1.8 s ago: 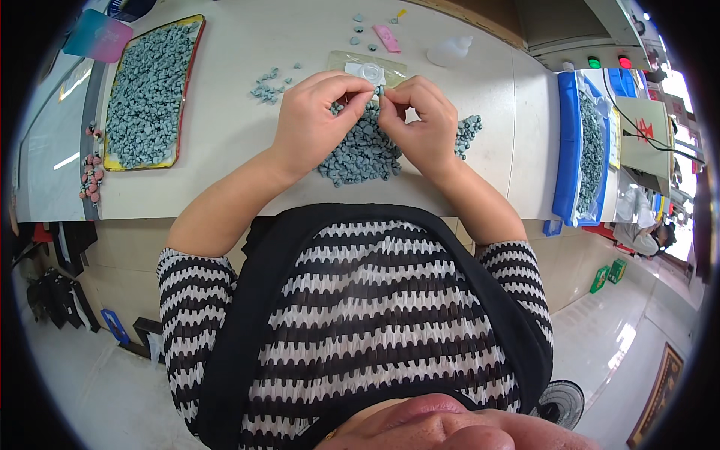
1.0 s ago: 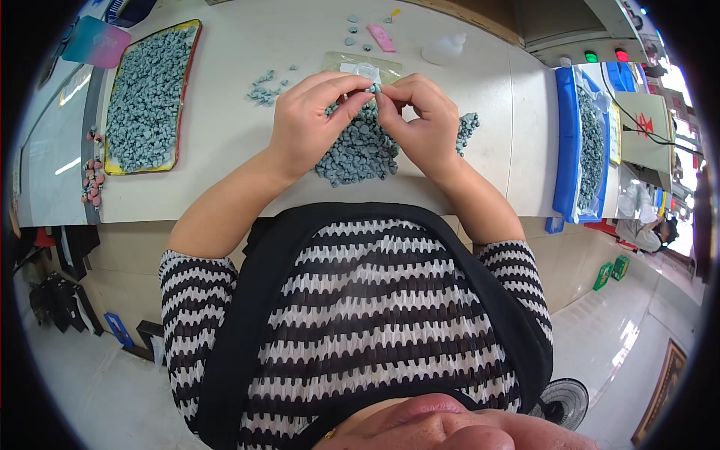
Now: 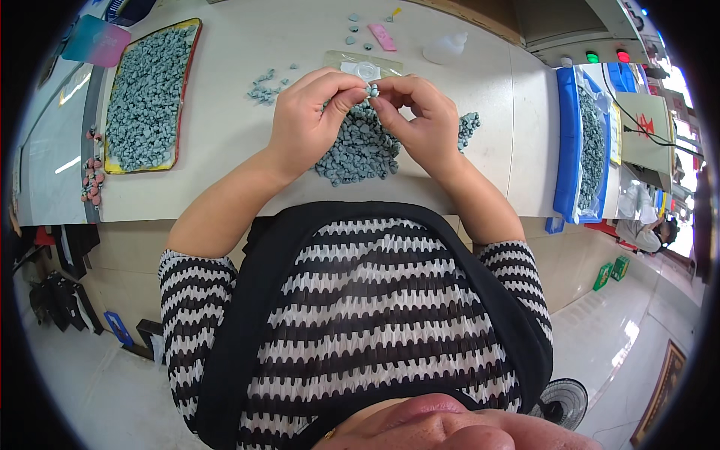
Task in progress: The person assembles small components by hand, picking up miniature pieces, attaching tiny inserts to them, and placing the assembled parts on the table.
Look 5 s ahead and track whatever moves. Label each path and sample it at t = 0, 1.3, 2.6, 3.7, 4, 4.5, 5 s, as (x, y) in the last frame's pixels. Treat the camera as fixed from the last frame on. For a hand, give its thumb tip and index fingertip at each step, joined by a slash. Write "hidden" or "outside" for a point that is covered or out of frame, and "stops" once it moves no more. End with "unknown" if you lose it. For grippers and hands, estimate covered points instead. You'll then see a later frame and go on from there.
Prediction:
left hand: (364, 91)/(361, 87) (304, 81)/(304, 68) (291, 83)/(296, 72) (297, 76)/(304, 63) (316, 66)/(309, 57) (329, 62)/(331, 50) (300, 47)/(300, 38)
right hand: (370, 103)/(376, 85) (439, 130)/(440, 121) (433, 123)/(429, 116) (438, 102)/(431, 101) (434, 95)/(423, 87) (410, 78)/(402, 69) (451, 66)/(446, 56)

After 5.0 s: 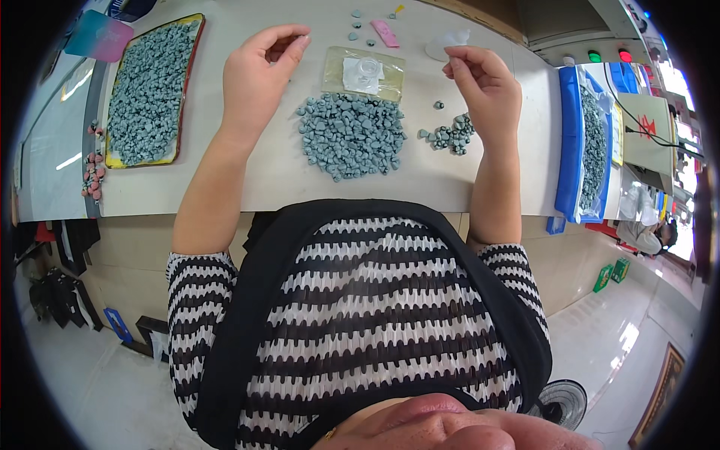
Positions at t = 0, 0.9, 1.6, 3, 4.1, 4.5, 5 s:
left hand: (303, 42)/(303, 33) (303, 45)/(307, 36) (306, 46)/(305, 38) (334, 107)/(336, 100) (327, 121)/(328, 113) stops
right hand: (453, 63)/(448, 53) (450, 107)/(442, 99) (440, 101)/(436, 95) (393, 115)/(388, 108) (412, 130)/(409, 120) (396, 131)/(399, 116) (379, 137)/(377, 119)

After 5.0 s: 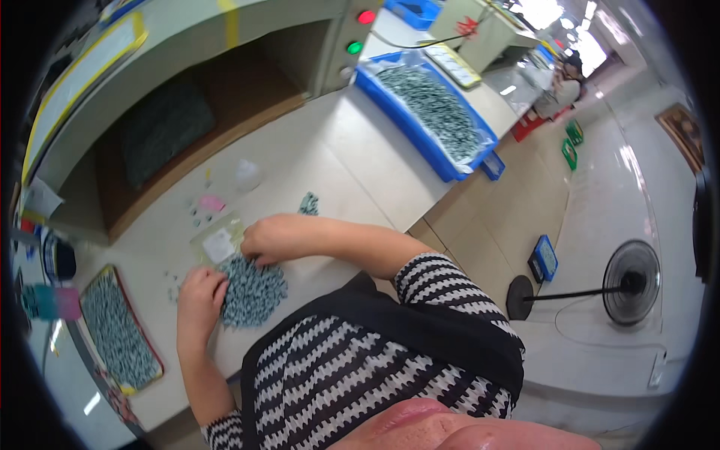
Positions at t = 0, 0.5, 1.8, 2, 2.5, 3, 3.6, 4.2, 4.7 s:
left hand: (224, 282)/(220, 276) (173, 299)/(172, 289) (203, 307)/(200, 298) (201, 305)/(198, 297) (196, 302)/(196, 297) (197, 301)/(197, 297) (199, 303)/(199, 299) stops
right hand: (265, 268)/(256, 257) (258, 252)/(250, 247) (276, 299)/(247, 266) (284, 246)/(259, 231) (296, 239)/(277, 232) (270, 245)/(255, 241) (243, 249)/(245, 244) (241, 254)/(240, 247) (242, 255)/(241, 250)

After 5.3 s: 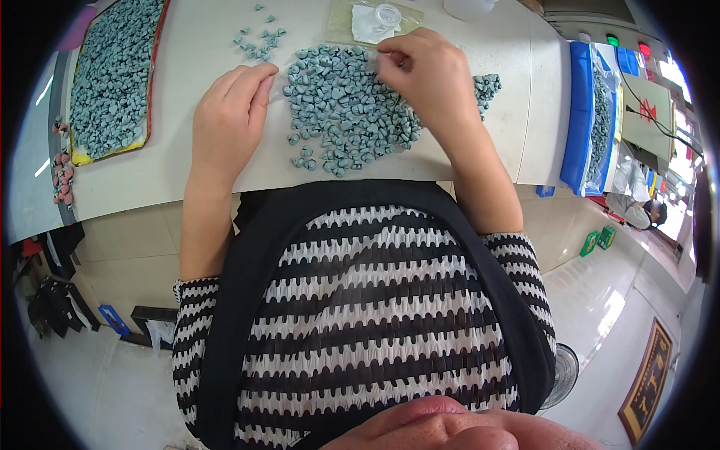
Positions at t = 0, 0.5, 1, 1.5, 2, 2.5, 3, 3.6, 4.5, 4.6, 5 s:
small grey-green figurine piece: (374, 61) (446, 28) (395, 34) (368, 40) (356, 40) (404, 22) (394, 20) (392, 31) hidden hidden hidden
tiny grey-green insert: hidden hidden hidden hidden hidden (341, 23) (357, 26) (377, 30) hidden hidden hidden
left hand: (267, 80)/(270, 73) (310, 53)/(313, 39) (388, 39)/(395, 32) (350, 45)/(354, 36) (335, 46)/(344, 37) (344, 29)/(350, 17) (352, 33)/(348, 34) (370, 39)/(368, 33) (369, 76)/(376, 65) (364, 81)/(367, 73) (294, 26)/(294, 9)
right hand: (384, 60)/(383, 49) (450, 37)/(448, 23) (408, 42)/(400, 23) (380, 53)/(381, 36) (372, 59)/(377, 46) (417, 43)/(416, 30) (413, 39)/(404, 24) (398, 40)/(398, 40) (437, 53)/(434, 39) (465, 57)/(460, 42) (455, 64)/(452, 49)

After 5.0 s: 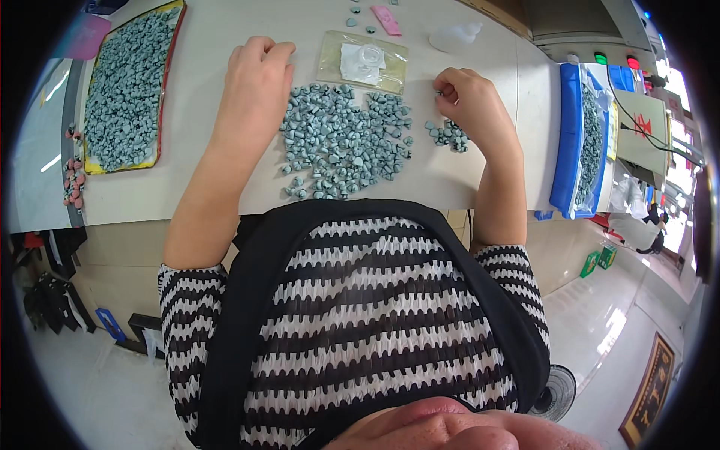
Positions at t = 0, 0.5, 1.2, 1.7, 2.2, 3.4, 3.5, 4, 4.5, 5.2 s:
small grey-green figurine piece: (439, 93) (433, 78) (422, 66) (377, 84) (395, 60) (378, 74) (377, 76) (377, 81) (379, 82) hidden
left hand: (291, 64)/(291, 48) (267, 58)/(272, 43) (295, 62)/(296, 49) (364, 89)/(369, 78) (349, 79)/(357, 73) (361, 81)/(359, 72) (362, 84)/(361, 74) (362, 88)/(368, 78) (364, 92)/(365, 81) (290, 78)/(291, 58)
right hand: (442, 97)/(440, 82) (438, 86)/(436, 75) (422, 74)/(424, 66) (380, 95)/(381, 82) (403, 81)/(399, 61) (382, 83)/(381, 77) (380, 86)/(382, 76) (380, 88)/(384, 83) (382, 90)/(386, 82) (432, 117)/(431, 108)

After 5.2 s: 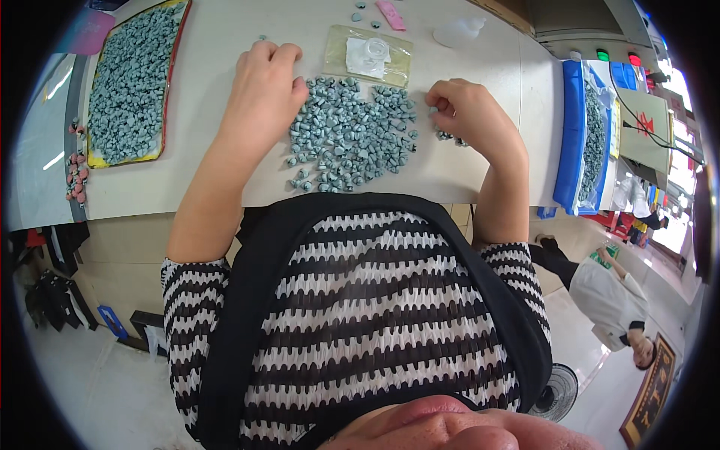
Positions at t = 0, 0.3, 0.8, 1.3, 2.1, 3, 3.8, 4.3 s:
small grey-green figurine piece: (433, 110) (427, 100) (427, 100) (422, 91) (412, 74) (421, 66) stops
left hand: (296, 71)/(297, 52) (262, 67)/(273, 53) (282, 85)/(288, 75) (306, 57)/(317, 50) (349, 111)/(357, 104) (263, 65)/(271, 54) (275, 86)/(282, 75) (275, 65)/(283, 55)
right hand: (437, 112)/(436, 103) (443, 93)/(438, 87) (432, 101)/(429, 87) (435, 90)/(427, 82) (424, 79)/(416, 66) (429, 71)/(423, 61) stops

